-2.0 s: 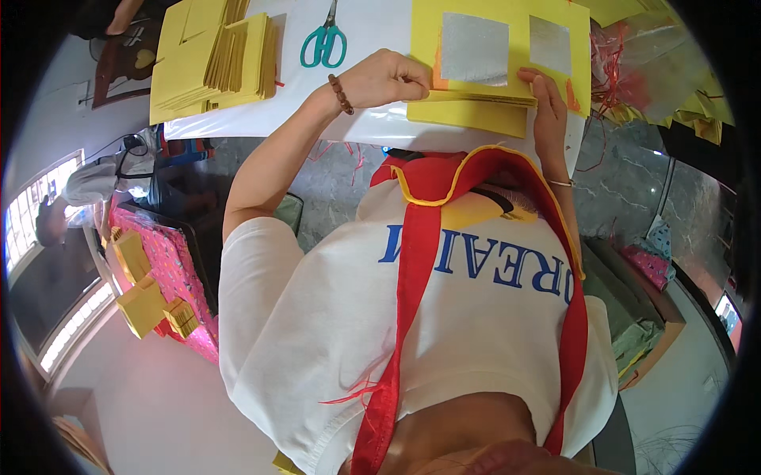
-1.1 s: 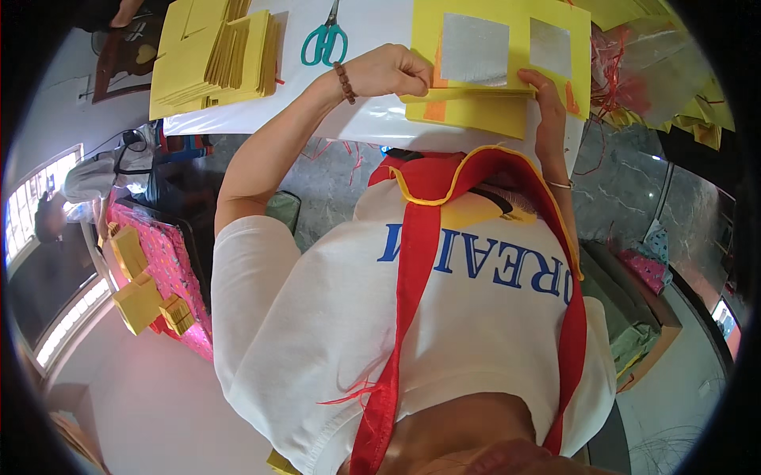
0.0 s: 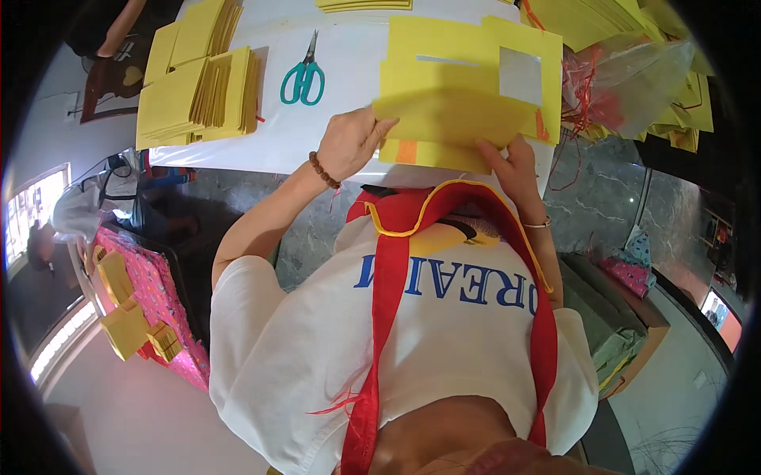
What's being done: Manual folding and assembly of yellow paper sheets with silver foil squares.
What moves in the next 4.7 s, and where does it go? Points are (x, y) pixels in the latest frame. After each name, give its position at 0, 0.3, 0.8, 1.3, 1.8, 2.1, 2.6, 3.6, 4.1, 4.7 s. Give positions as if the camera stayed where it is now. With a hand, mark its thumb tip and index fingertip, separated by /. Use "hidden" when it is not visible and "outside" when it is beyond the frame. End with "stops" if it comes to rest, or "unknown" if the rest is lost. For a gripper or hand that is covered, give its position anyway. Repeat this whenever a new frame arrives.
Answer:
bundle of yellow paper sheets with silver foil: (454, 116) (438, 100) (437, 103) (439, 103) (440, 101) (441, 99) (442, 95) outside outside hidden
left hand: (392, 127)/(393, 115) (392, 104)/(390, 107) (394, 104)/(388, 96) (442, 110)/(446, 78) (449, 127)/(456, 93) (439, 131)/(449, 93) (424, 120)/(446, 96) (357, 10)/outside (360, 11)/outside (392, 162)/(408, 139)
right hand: (477, 145)/(480, 128) (478, 123)/(484, 101) (476, 118)/(482, 103) (477, 117)/(483, 100) (440, 156)/(449, 118) (431, 168)/(437, 123) (526, 109)/(513, 94) (511, 122)/(506, 112) (492, 129)/(496, 110) (480, 130)/(479, 122)

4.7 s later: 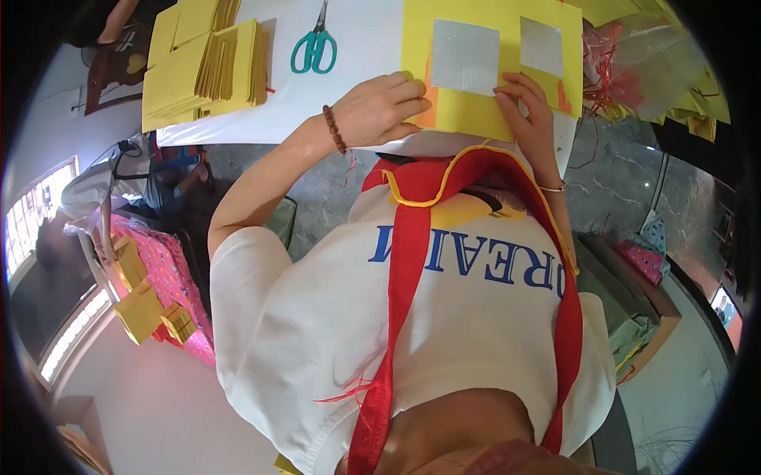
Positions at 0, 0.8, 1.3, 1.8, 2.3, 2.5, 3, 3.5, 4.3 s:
bundle of yellow paper sheets with silver foil: (463, 59) (461, 63) (464, 63) (462, 59) (462, 56) (462, 55) (460, 97) (459, 67) (458, 67)
left hand: (411, 129)/(427, 104) (412, 104)/(411, 103) (412, 104)/(412, 104) (412, 100)/(412, 101) (410, 100)/(414, 96) (405, 90)/(425, 65) (401, 113)/(418, 99) (412, 73)/(401, 77) (467, 86)/(470, 53)
right hand: (502, 97)/(500, 90) (518, 84)/(502, 85) (532, 87)/(505, 87) (526, 90)/(504, 83) (501, 105)/(501, 84) (504, 99)/(503, 83) (500, 131)/(498, 110) (500, 90)/(503, 70) (497, 85)/(500, 68)

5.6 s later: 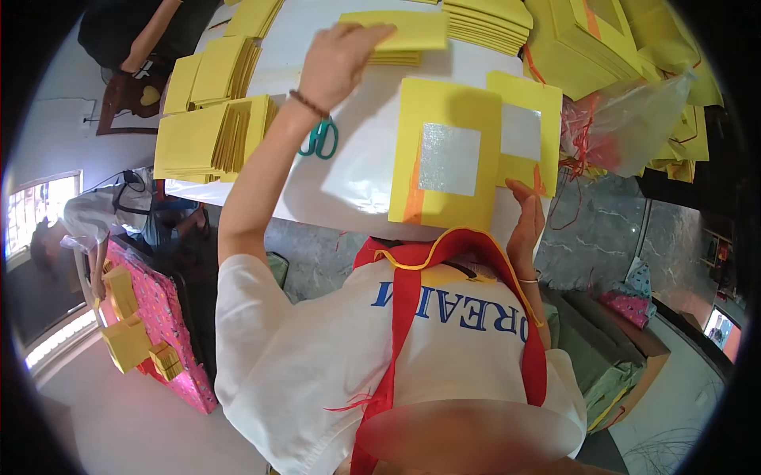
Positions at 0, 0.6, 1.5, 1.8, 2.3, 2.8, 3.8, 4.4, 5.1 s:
bundle of yellow paper sheets with silver foil: (395, 31) (383, 36) hidden hidden hidden hidden hidden (377, 60) (377, 60)
bundle of yellow paper sheets with silver foil: (448, 154) (448, 154) (448, 154) (445, 158) (445, 158) (445, 158) (445, 187) (443, 155) (445, 154)
left hand: (369, 55)/(394, 33) (370, 57)/(391, 41) (409, 194)/(420, 174) (404, 214)/(417, 199) (404, 194)/(406, 190) (403, 191)/(403, 191) (387, 196)/(414, 185) (405, 160)/(399, 163) (437, 151)/(436, 112)
right hand: (530, 196)/(512, 183) (519, 196)/(499, 191) (481, 188)/(480, 179) (486, 186)/(480, 178) (503, 179)/(482, 177) (509, 182)/(483, 177) (477, 212)/(481, 193) (479, 176)/(491, 151) (474, 174)/(485, 151)

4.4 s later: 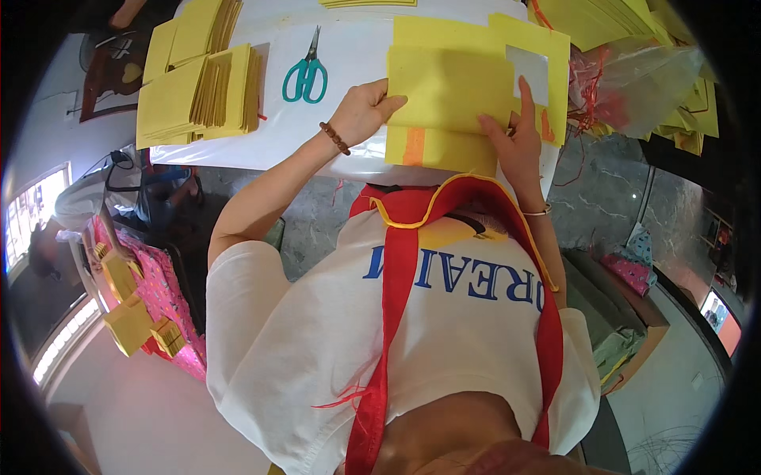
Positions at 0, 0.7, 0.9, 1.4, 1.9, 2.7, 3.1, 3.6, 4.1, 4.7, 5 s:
bundle of yellow paper sheets with silver foil: (446, 91) (448, 90) (450, 93) (447, 97) (454, 67) outside outside outside outside hidden hidden
left hand: (403, 98)/(397, 103) (439, 87)/(437, 45) (461, 117)/(464, 74) (454, 124)/(463, 83) (436, 90)/(455, 69) outside (363, 8)/outside (390, 67)/(410, 31) (404, 164)/(422, 136) (396, 149)/(401, 139) (396, 144)/(397, 138)
right hand: (486, 115)/(499, 90) (479, 114)/(491, 92) (480, 113)/(491, 91) (458, 161)/(464, 128) (536, 129)/(521, 115) (520, 131)/(506, 122) (510, 135)/(506, 121) (485, 135)/(485, 123) (485, 129)/(483, 120) (488, 124)/(485, 114) (495, 120)/(487, 111)

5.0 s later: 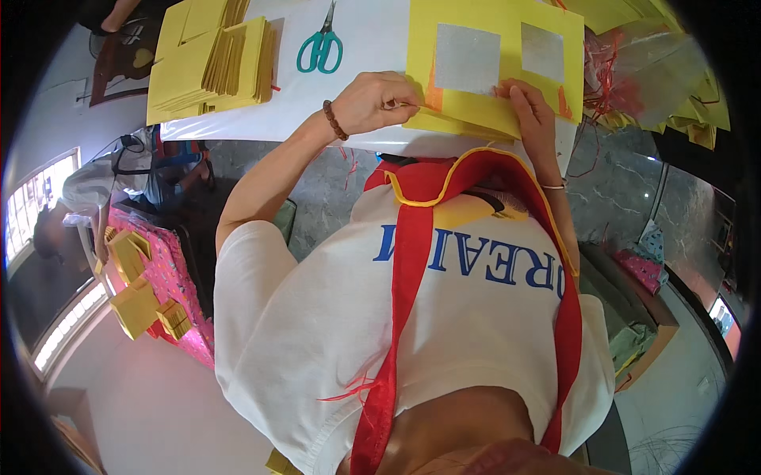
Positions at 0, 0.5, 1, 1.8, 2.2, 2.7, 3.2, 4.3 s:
left hand: (412, 112)/(414, 106) (409, 103)/(412, 98) (408, 100)/(408, 99) (409, 95)/(410, 102) (409, 103)/(418, 86) (392, 95)/(429, 78) (414, 86)/(412, 85) (475, 103)/(479, 63)
right hand: (511, 92)/(503, 84) (528, 87)/(506, 83) (531, 88)/(506, 83) (533, 98)/(509, 79) (500, 108)/(500, 88) (505, 114)/(512, 92) (504, 104)/(505, 89) (497, 94)/(503, 76)

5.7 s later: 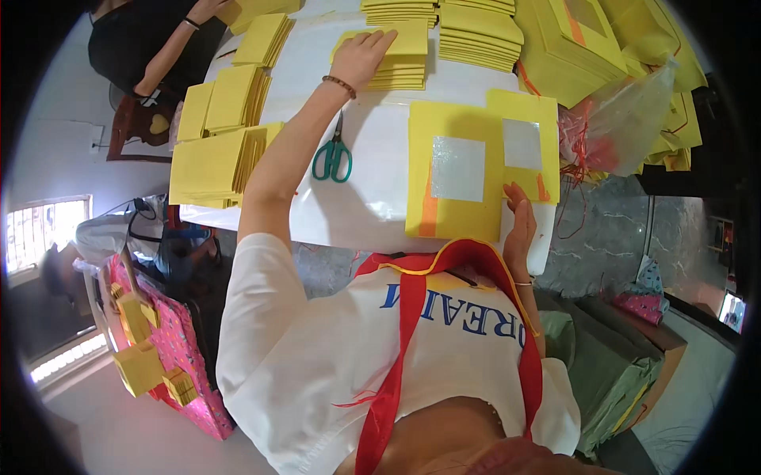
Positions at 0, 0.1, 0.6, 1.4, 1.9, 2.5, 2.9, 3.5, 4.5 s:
bundle of yellow paper sheets with silver foil: (383, 43) (385, 50) (391, 53) (392, 53) hidden hidden hidden hidden (385, 85)
left hand: (379, 56)/(395, 33) (383, 61)/(398, 42) (392, 76)/(398, 56) (390, 80)/(397, 50) (425, 232)/(434, 204) (421, 210)/(421, 204) (416, 206)/(414, 206) (421, 218)/(428, 200) (415, 189)/(410, 184)
right hand: (526, 201)/(514, 184) (526, 201)/(511, 187) (521, 201)/(507, 190) (498, 204)/(500, 189) (490, 204)/(492, 190) (514, 194)/(493, 190) (515, 193)/(493, 190) (490, 203)/(494, 187) (485, 199)/(485, 183)

